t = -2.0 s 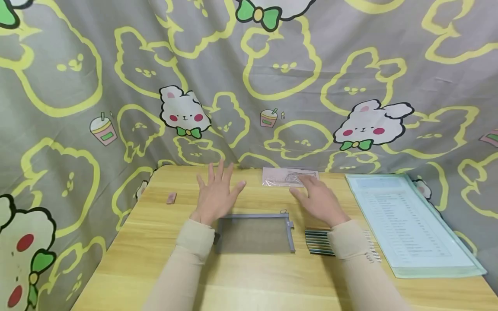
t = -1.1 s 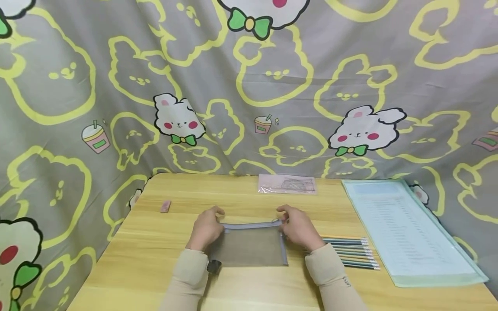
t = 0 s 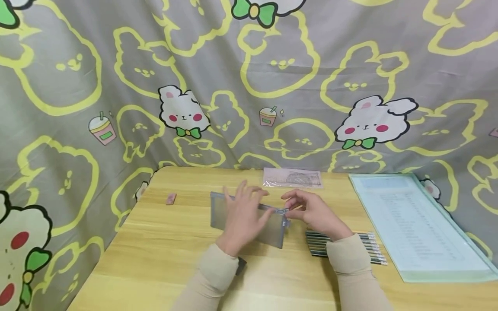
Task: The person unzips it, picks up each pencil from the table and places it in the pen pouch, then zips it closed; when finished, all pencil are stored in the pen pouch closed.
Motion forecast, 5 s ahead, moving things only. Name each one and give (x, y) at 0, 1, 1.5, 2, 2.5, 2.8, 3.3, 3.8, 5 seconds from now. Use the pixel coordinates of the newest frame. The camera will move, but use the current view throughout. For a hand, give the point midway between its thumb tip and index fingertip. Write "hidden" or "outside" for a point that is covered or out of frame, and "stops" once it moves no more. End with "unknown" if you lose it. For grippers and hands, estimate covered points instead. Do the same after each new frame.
gray mesh zipper pen pouch: (247, 220) (237, 231) (237, 229) (249, 225) (265, 220) (265, 218) (263, 220) (269, 232) (275, 237)
left hand: (270, 202) (281, 216) (268, 213) (253, 210) (231, 201) (222, 197) (266, 207) (272, 217) (274, 223)
right hand: (286, 209) (279, 211) (281, 211) (290, 208) (309, 204) (309, 205) (303, 206) (301, 206) (282, 216)

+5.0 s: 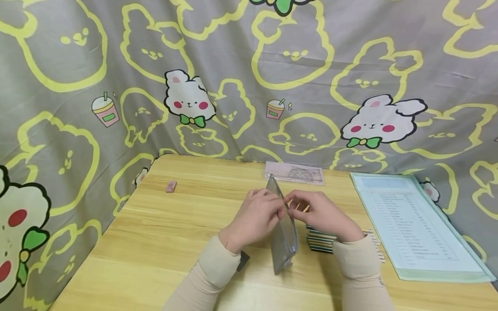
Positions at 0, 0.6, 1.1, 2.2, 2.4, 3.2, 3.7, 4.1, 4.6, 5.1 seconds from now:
gray mesh zipper pen pouch: (282, 230) (279, 218) (281, 217) (278, 216) stops
orange-yellow pencil: hidden hidden hidden (335, 221) (335, 221) (337, 225) (320, 196) (290, 200) (287, 207) hidden
left hand: (279, 216) (253, 201) (250, 201) (265, 209) (264, 208) (265, 208) (266, 208) (265, 209) stops
right hand: (288, 210) (309, 207) (315, 207) (338, 224) (341, 225) (340, 225) (317, 194) (288, 194) (284, 201) (283, 202)

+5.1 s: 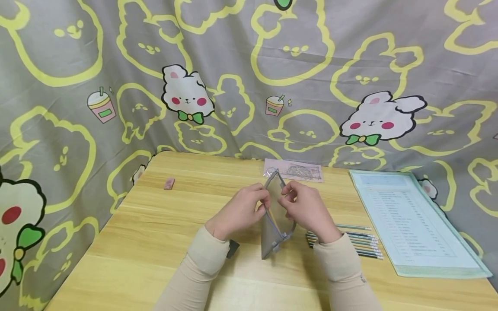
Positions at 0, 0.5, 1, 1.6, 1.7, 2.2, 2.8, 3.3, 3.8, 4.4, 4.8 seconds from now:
light teal pencil: (342, 226) (342, 226) (336, 226) (335, 219) (326, 209) (299, 210) (283, 212) (283, 211) (284, 211) hidden hidden
right hand: (282, 199) (331, 210) (333, 221) (328, 218) (322, 207) (293, 194) (281, 197) (282, 197) (283, 197) (299, 193) (331, 219)

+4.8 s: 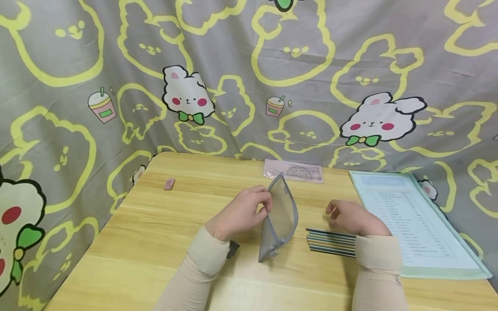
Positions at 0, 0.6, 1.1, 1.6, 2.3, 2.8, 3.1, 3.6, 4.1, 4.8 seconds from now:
dark blue pencil: (338, 233) (339, 234) (335, 222) (307, 206) (286, 210) (283, 209) (282, 208) hidden hidden hidden
right hand: (331, 220) (343, 234) (338, 224) (305, 199) (286, 206) (284, 205) (283, 204) (296, 201) (345, 232) (345, 232)

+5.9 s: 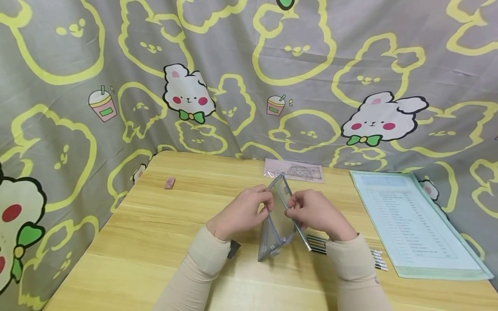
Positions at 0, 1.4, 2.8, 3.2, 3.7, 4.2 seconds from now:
teal green pencil: (295, 220) (281, 214) hidden hidden hidden hidden
right hand: (289, 214) (281, 208) (334, 240) stops

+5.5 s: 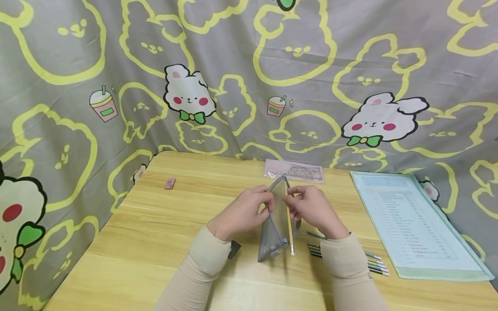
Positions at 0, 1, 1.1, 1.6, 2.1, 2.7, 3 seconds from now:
yellow pencil with eraser: (289, 220) (289, 208) (287, 208) (283, 213) hidden hidden hidden
right hand: (285, 196) (289, 189) (288, 191) (285, 196) (283, 201) (335, 228) (334, 245)

